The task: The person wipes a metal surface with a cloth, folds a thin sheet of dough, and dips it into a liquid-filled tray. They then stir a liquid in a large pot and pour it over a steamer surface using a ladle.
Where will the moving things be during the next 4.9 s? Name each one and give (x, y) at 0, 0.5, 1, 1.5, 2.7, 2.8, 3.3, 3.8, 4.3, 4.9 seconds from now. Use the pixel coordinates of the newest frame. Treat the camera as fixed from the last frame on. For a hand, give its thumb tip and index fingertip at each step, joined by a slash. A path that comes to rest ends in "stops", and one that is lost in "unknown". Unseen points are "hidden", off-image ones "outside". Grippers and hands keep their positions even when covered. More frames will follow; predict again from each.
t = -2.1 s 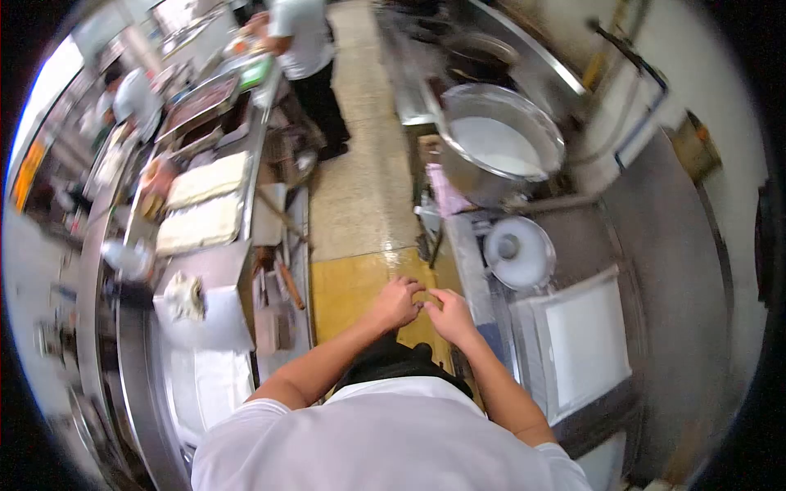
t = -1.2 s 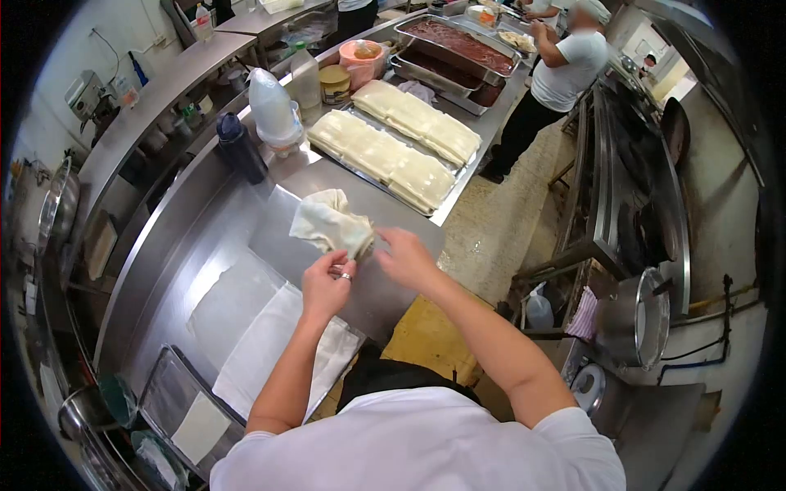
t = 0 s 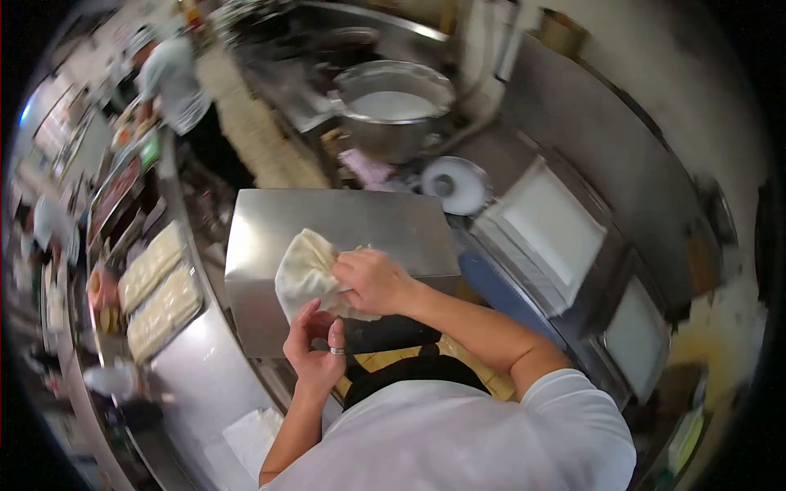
stainless steel steamer lid: (341, 268) (561, 240) (580, 218) (556, 209) (556, 210) (555, 212) (560, 217) stops
crumpled cream rag: (313, 275) (573, 222) (602, 202) (579, 192) stops
thin white steaming cloth: (255, 439) (255, 439) (255, 439) (255, 439) (255, 439) (255, 439) (255, 439) (255, 439) (255, 439) (285, 466)
left hand: (337, 323)/(316, 300) (496, 227)/(495, 214) (486, 203)/(484, 200) (472, 172)/(469, 171) (504, 182)/(502, 180) (507, 186)/(505, 183) (504, 264)/(500, 256) (457, 347)/(448, 340) (349, 466)/(337, 468) outside
right hand: (345, 291)/(344, 278) (584, 233)/(594, 232) (608, 202)/(618, 206) (583, 188)/(595, 194) (576, 188)/(586, 194) (575, 191)/(586, 195) (512, 270)/(515, 259) (470, 341)/(464, 331) (374, 438)/(368, 427) (302, 471)/(295, 471)

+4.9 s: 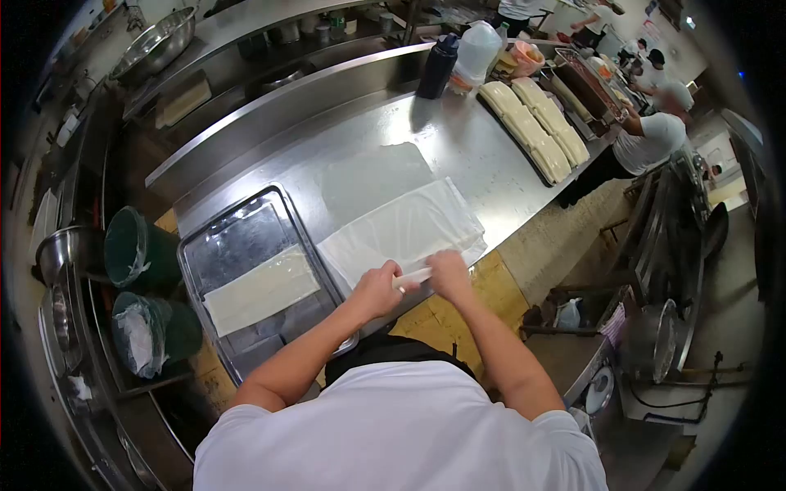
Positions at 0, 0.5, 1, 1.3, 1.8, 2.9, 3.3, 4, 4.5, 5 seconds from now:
thin white steaming cloth: (403, 239) (442, 277) (462, 337) (488, 420) outside outside outside outside outside outside
left hand: (407, 284)/(397, 279) (460, 358)/(441, 352) (479, 421)/(466, 424) (456, 406)/(462, 407) outside outside outside outside outside outside
right hand: (434, 272)/(430, 262) (527, 303)/(525, 303) (539, 401)/(537, 400) (491, 467)/(491, 465) outside outside outside outside outside outside

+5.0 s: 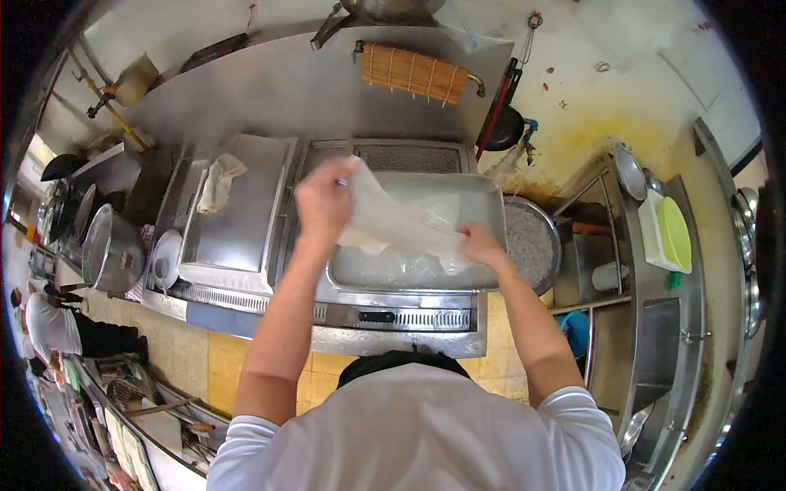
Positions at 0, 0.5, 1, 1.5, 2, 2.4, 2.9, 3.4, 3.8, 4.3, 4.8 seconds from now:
thin white steaming cloth: (399, 227) (408, 229) (407, 242) (404, 244) (404, 246) (419, 260) (401, 263) (395, 249) (407, 250) (392, 230) (411, 258)
left hand: (337, 182)/(350, 163) (347, 204)/(359, 189) (362, 208)/(375, 193) (356, 243)/(352, 242) (390, 193)/(399, 180) (400, 221)/(414, 210) (380, 208)/(394, 200) (363, 212)/(378, 201) (370, 264)/(363, 263) (331, 169)/(334, 160) (392, 221)/(379, 203)
right hand: (460, 235)/(456, 227) (461, 236)/(456, 226) (444, 227)/(437, 216) (460, 254)/(460, 250) (415, 235)/(407, 234) (427, 233)/(417, 224) (401, 223)/(393, 222) (403, 247)/(395, 238) (452, 267)/(452, 263) (451, 247)/(446, 242) (465, 226)/(467, 230)

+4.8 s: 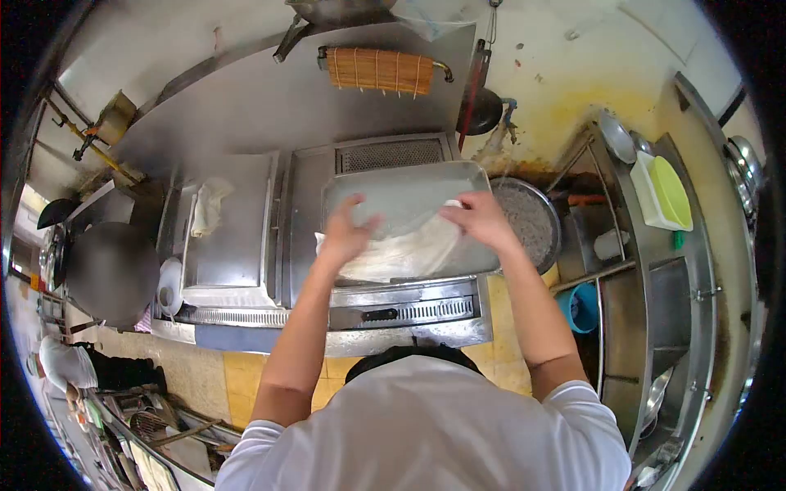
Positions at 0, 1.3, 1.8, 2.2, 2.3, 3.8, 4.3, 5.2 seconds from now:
thin white steaming cloth: (399, 252) (393, 259) (387, 253) (401, 255) (392, 252) (378, 224) (409, 259) (375, 226)
left hand: (376, 218)/(361, 202) (355, 254)/(343, 256) (385, 198)/(391, 186) (368, 222)/(378, 209) (362, 217)/(371, 201) (347, 166)/(355, 154) (377, 264)/(368, 263) (317, 194)/(325, 176)
right hand: (448, 212)/(451, 216) (452, 240)/(453, 238) (411, 219)/(404, 215) (421, 226)/(417, 215) (406, 232)/(403, 224) (409, 223)/(406, 221) (451, 248)/(455, 249) (435, 228)/(434, 225)

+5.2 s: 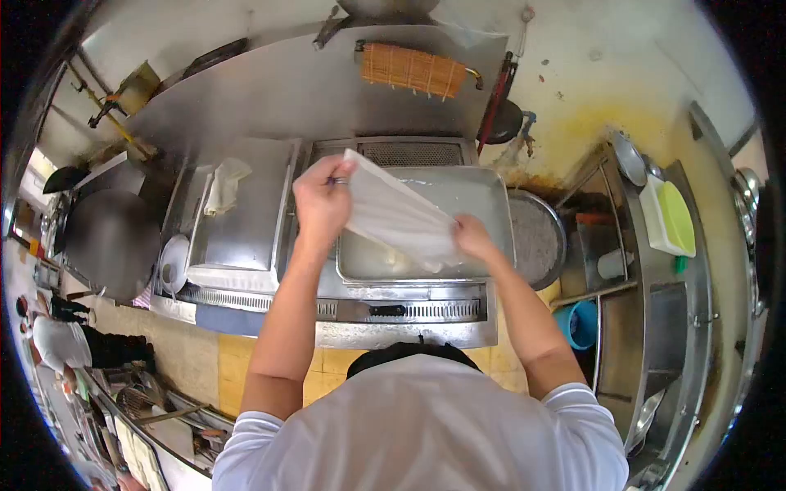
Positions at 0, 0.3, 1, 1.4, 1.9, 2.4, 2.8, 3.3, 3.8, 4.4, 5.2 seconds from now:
thin white steaming cloth: (399, 218) (412, 252) (403, 250) (384, 248) (432, 243) (460, 226) (422, 234) (430, 211) (418, 214) (418, 221) (418, 221)
left hand: (351, 179)/(362, 162) (387, 201)/(399, 188) (362, 212)/(369, 199) (328, 194)/(329, 191) (428, 246)/(425, 263) (358, 252)/(344, 259) (279, 217)/(280, 220) (379, 220)/(380, 199) (360, 273)/(362, 266) (351, 367)/(333, 354) (256, 439)/(253, 433)
right hand: (454, 228)/(452, 225) (407, 223)/(402, 217) (442, 244)/(436, 243) (459, 254)/(455, 253) (440, 203)/(442, 212) (581, 134)/(571, 140) (586, 203)/(579, 209) (470, 223)/(467, 207) (469, 269)/(473, 266) (377, 268)/(384, 270) (264, 345)/(268, 337)

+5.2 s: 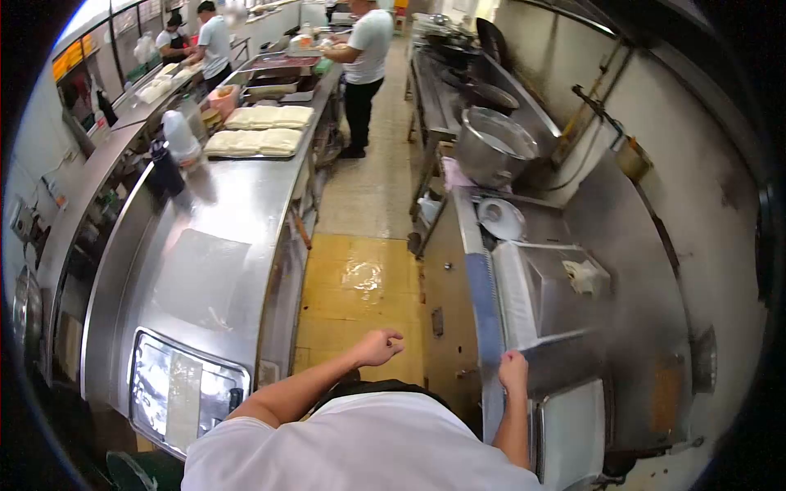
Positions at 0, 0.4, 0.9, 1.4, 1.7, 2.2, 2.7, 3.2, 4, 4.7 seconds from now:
translucent rice dough sheet: (201, 276) (201, 276) (201, 276) (201, 276) (201, 276) (206, 283) (206, 284) (201, 281) (209, 286) (214, 286)
left hand: (403, 348)/(400, 338) (332, 303)/(329, 294) (295, 256)/(290, 255) (220, 281)/(219, 286) (157, 295)/(156, 302) (154, 295)/(152, 300) (153, 290)/(150, 295) (148, 282)/(147, 289) (155, 292)/(155, 300) (178, 314)/(176, 311)
right hand: (503, 355)/(505, 355) (404, 271)/(410, 261) (331, 225)/(329, 216) (290, 224)/(287, 217) (257, 224)/(256, 215) (200, 233)/(195, 227) (161, 244)/(156, 241) (151, 277)/(149, 280) (178, 230)/(179, 232) (213, 232)/(212, 234)

